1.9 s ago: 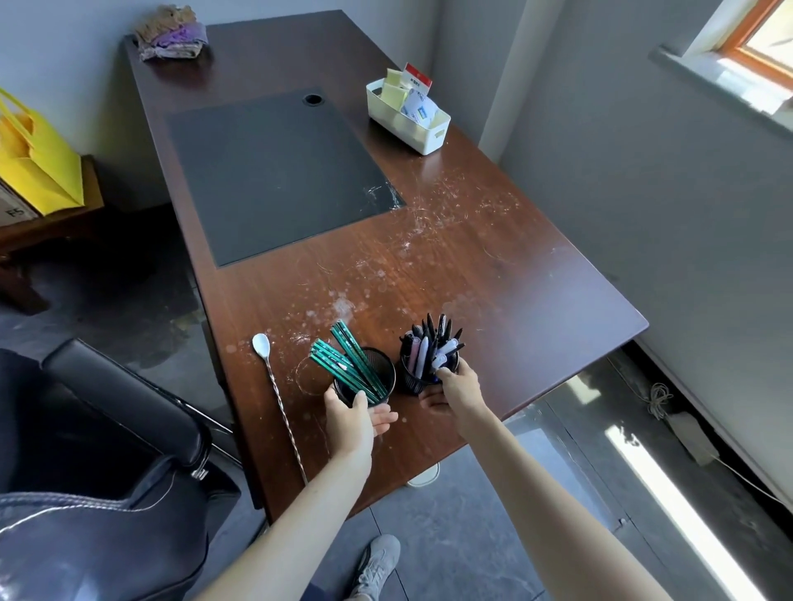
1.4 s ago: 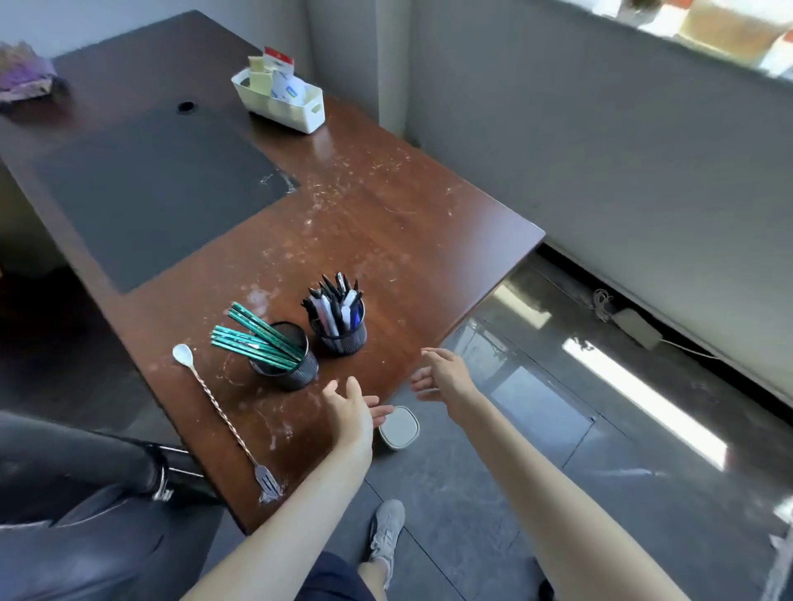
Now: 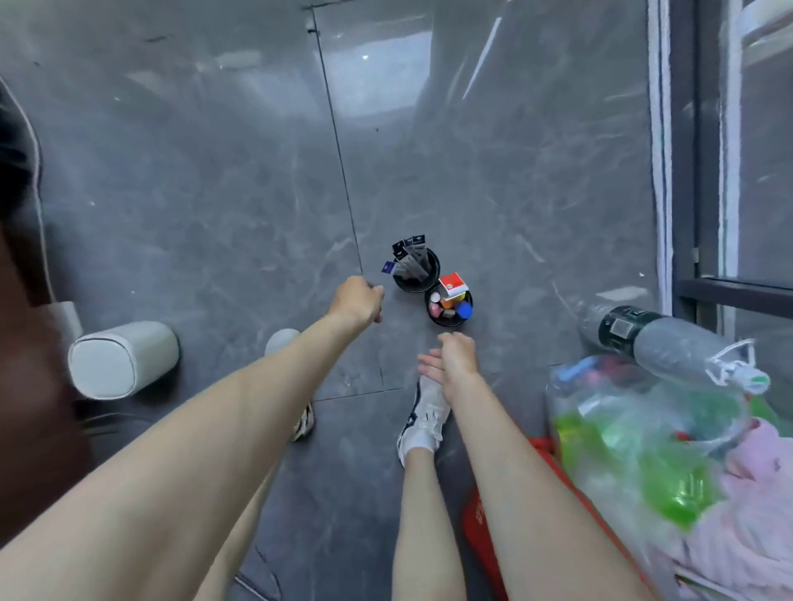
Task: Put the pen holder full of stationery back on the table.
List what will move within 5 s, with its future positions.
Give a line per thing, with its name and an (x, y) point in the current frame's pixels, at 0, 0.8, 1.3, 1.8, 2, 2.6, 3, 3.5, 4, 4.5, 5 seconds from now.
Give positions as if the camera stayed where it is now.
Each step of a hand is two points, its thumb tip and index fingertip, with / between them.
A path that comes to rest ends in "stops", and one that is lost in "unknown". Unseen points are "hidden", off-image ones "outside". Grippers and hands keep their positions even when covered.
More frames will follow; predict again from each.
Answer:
black mesh pen holder with refill packets: (415, 268) (414, 268) (385, 309) outside hidden hidden hidden hidden hidden hidden hidden
black mesh pen holder with glue sticks and colorful items: (449, 304) (449, 312) (476, 363) hidden hidden hidden hidden hidden hidden hidden hidden
left hand: (375, 291)/(380, 307) (399, 284)/(407, 277) (358, 322)/(373, 310) unknown
right hand: (439, 341)/(442, 337) (446, 333)/(450, 314) (478, 385)/(474, 360) outside/(684, 583) unknown

